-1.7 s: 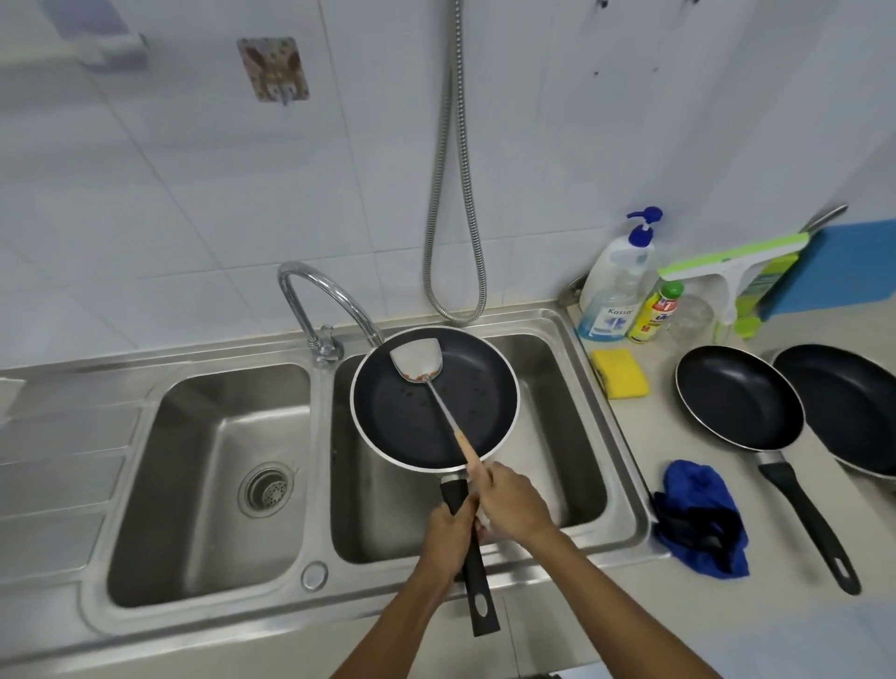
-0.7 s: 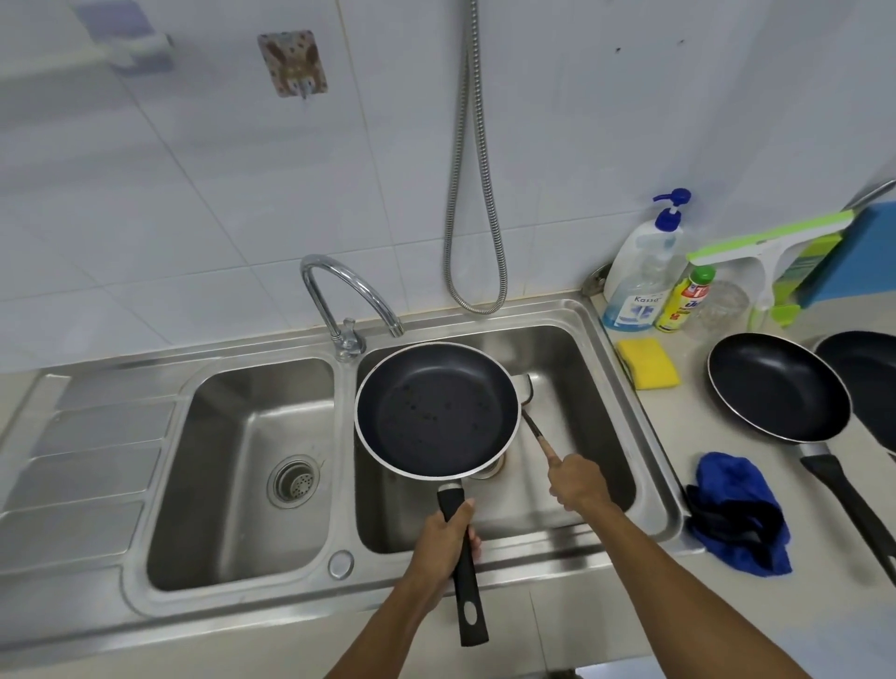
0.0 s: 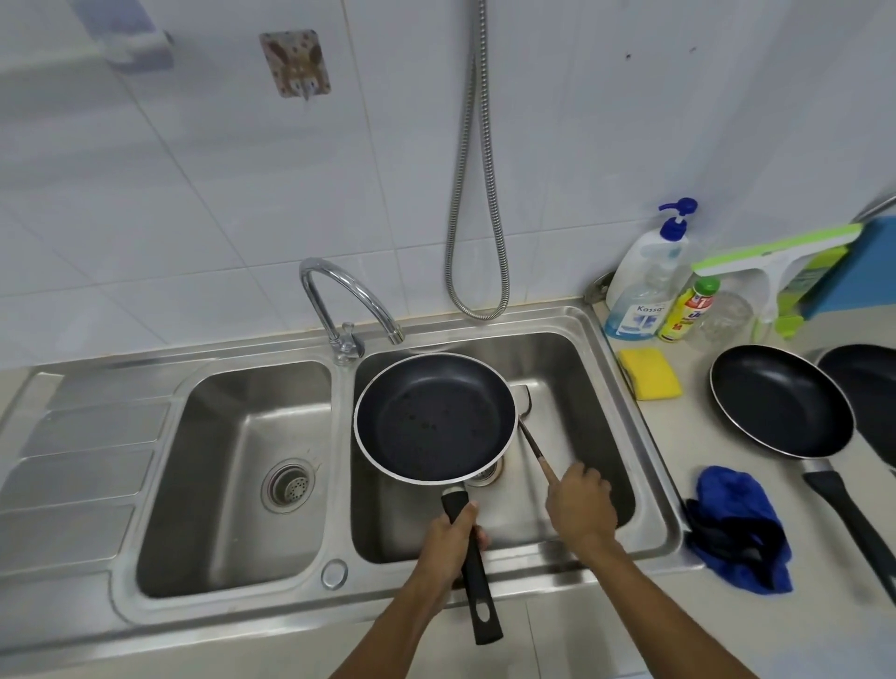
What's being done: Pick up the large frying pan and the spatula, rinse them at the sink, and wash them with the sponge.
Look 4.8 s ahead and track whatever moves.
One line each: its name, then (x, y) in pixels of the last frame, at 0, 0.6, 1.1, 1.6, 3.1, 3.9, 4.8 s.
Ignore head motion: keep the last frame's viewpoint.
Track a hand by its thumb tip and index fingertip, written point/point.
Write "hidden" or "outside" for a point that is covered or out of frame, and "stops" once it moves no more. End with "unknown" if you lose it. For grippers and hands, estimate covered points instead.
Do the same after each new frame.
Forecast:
black frying pan with purple underside: (435, 420) (459, 408) (455, 396) (436, 400) (465, 411) (444, 404) (464, 409)
yellow sponge: (650, 372) (650, 372) (650, 372) (650, 372) (650, 372) (650, 372) (631, 361)
left hand: (477, 504)/(484, 536) (500, 496)/(519, 536) (367, 356)/(343, 351) (347, 338)/(352, 315) (349, 328)/(344, 320) (508, 517)/(494, 555) (507, 528)/(495, 552)
right hand: (555, 481)/(571, 481) (506, 534)/(483, 565) (505, 532)/(489, 574) (505, 551)/(494, 580) (533, 555)/(515, 568) (484, 568)/(477, 571) (628, 378)/(642, 360)

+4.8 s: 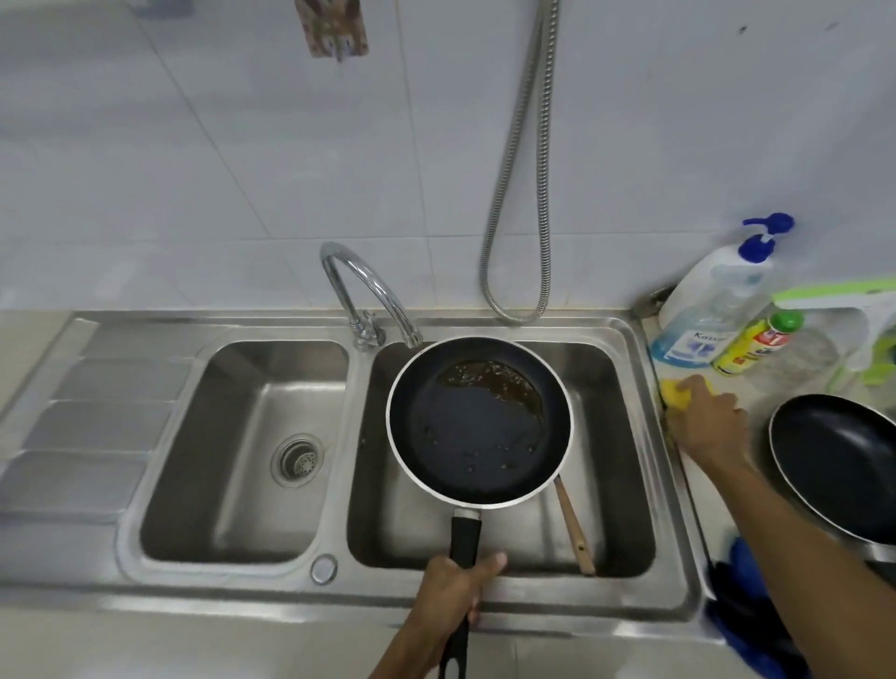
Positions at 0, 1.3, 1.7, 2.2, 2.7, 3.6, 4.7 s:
black frying pan with purple underside: (479, 423) (467, 456) (478, 444) (451, 408) (488, 403) (475, 397) (479, 440)
yellow sponge: (678, 395) (443, 336) (447, 344) (417, 458) (417, 373) (412, 416) (482, 381)
left hand: (506, 562)/(490, 585) (466, 585)/(443, 595) (482, 574)/(459, 602) (460, 532)/(439, 568) (471, 523)/(457, 552) (469, 520)/(459, 546) (474, 572)/(446, 597)
right hand: (670, 413)/(690, 394) (455, 351)/(452, 343) (463, 356)/(458, 349) (433, 466)/(423, 458) (432, 384)/(428, 378) (427, 430)/(420, 420) (504, 390)/(496, 372)

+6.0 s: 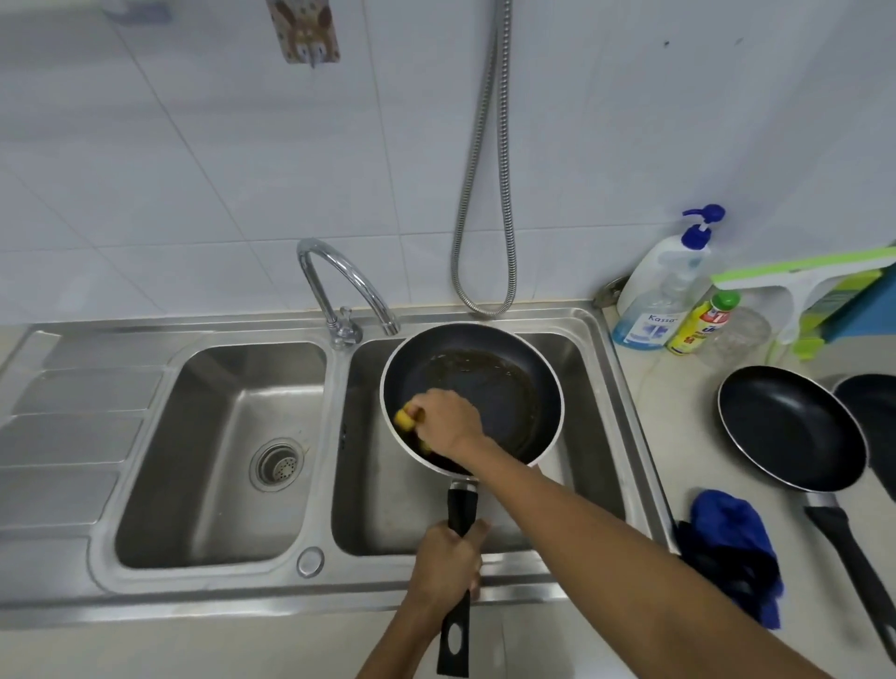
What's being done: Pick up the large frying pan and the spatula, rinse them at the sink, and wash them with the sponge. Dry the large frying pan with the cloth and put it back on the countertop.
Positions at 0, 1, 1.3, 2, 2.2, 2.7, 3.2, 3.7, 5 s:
black frying pan with purple underside: (473, 402) (457, 391) (427, 397) (424, 418) (407, 423) (415, 424) (448, 408) (430, 402) (451, 410)
yellow sponge: (406, 419) (418, 410) (494, 391) (659, 404) (662, 413) stops
blue and black cloth: (729, 552) (729, 552) (729, 552) (729, 552) (729, 552) (729, 552) (729, 552) (710, 535) (698, 531)
left hand: (485, 526)/(475, 551) (472, 511)/(463, 539) (449, 513)/(438, 544) (448, 528)/(432, 567) (432, 526)/(430, 563) (426, 521)/(428, 542) (435, 518)/(423, 527) (425, 512)/(395, 532) (435, 513)/(411, 533)
right hand: (426, 424)/(413, 420) (429, 413)/(425, 388) (494, 376)/(496, 384) (625, 419)/(636, 397) (545, 437)/(548, 415) (547, 470)/(545, 460) (670, 495)/(686, 476) (684, 544)/(717, 514) (708, 543)/(717, 514)

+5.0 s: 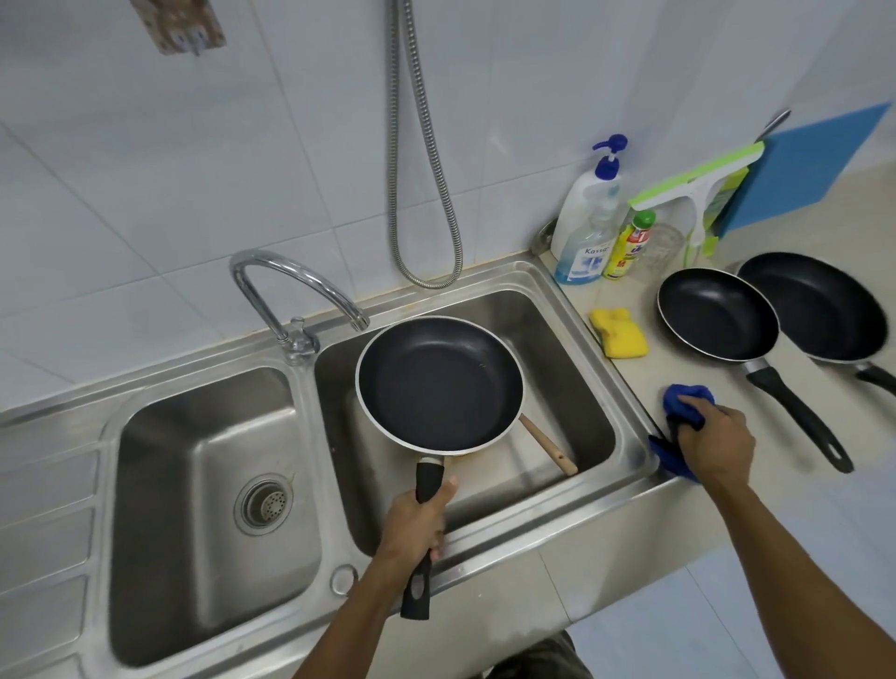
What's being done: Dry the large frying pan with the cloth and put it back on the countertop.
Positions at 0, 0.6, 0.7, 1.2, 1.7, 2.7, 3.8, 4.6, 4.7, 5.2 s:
black frying pan with purple underside: (440, 386) (450, 377) (435, 388) (449, 373) (442, 374) (464, 380) (445, 372) (442, 372) (451, 370) (407, 396)
blue and black cloth: (683, 420) (388, 384) (396, 338) (416, 424) (469, 403) (390, 397) (506, 408) (496, 432) (475, 460) (524, 397)
left hand: (454, 488)/(439, 514) (459, 514)/(451, 529) (453, 517)/(446, 535) (464, 509)/(451, 527) (463, 509)/(448, 526) (478, 522)/(465, 546) (453, 517)/(436, 539) (455, 504)/(444, 523) (465, 509)/(452, 528) (436, 517)/(425, 535)
right hand: (687, 429)/(687, 404) (408, 408)/(381, 391) (417, 363)/(391, 348) (441, 436)/(411, 424) (487, 402)/(469, 385) (395, 399)/(382, 381) (523, 396)/(510, 421) (491, 417)/(477, 405) (455, 443)/(435, 433) (516, 390)/(498, 365)

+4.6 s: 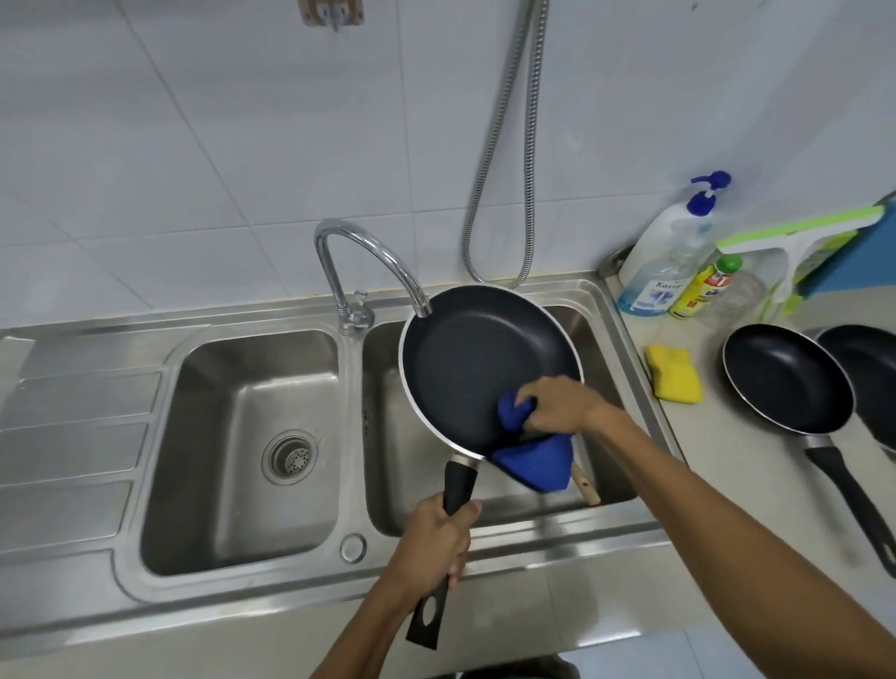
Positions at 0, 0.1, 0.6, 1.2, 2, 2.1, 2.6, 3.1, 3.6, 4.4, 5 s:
black frying pan with purple underside: (490, 374) (497, 374) (450, 390) (467, 378) (494, 369) (503, 367) (662, 339) outside outside outside outside
blue and black cloth: (531, 445) (505, 467) (568, 418) (702, 442) (717, 456) stops
left hand: (477, 505)/(463, 520) (485, 512)/(470, 526) (455, 512)/(441, 527) (468, 499)/(456, 515) (497, 517)/(501, 529) (515, 526)/(524, 539) (810, 579)/(851, 631) outside outside outside outside
right hand: (526, 429)/(515, 413) (488, 446)/(469, 431) (561, 408)/(548, 380) (675, 451)/(716, 424) (462, 472)/(452, 508) (476, 487)/(466, 512) (780, 533)/(752, 555) outside outside outside outside

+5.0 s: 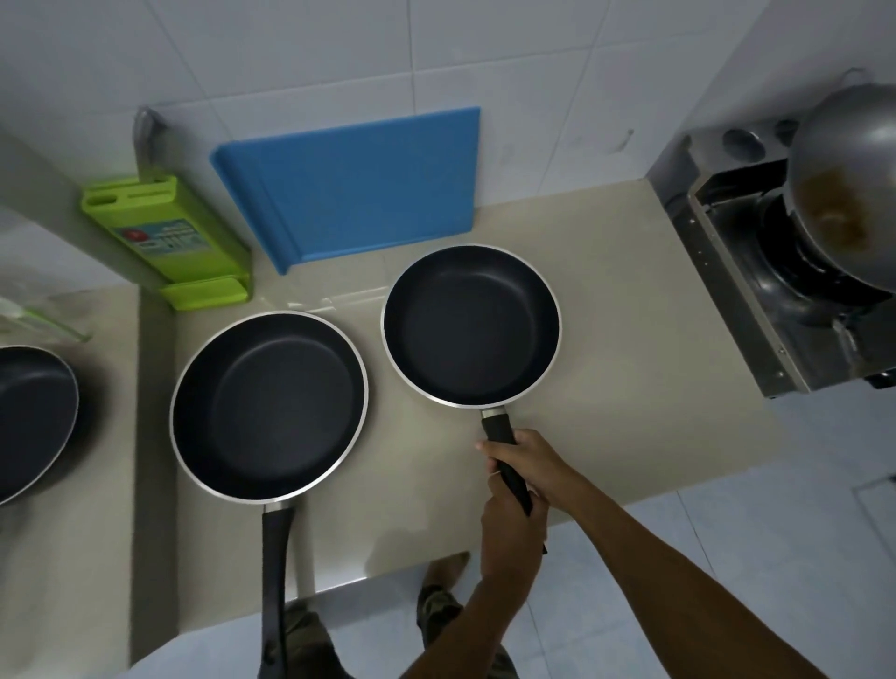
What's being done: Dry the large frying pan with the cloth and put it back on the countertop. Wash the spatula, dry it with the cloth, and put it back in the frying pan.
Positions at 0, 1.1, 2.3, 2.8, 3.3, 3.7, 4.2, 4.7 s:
black frying pan with purple underside: (470, 328) (477, 345) (499, 323) (499, 323) hidden hidden hidden hidden
left hand: (538, 488)/(527, 485) (558, 514)/(528, 491) (315, 444)/(288, 409) outside outside outside outside outside
right hand: (477, 445)/(485, 461) (501, 465)/(507, 483) (341, 432)/(364, 380) outside outside outside outside outside

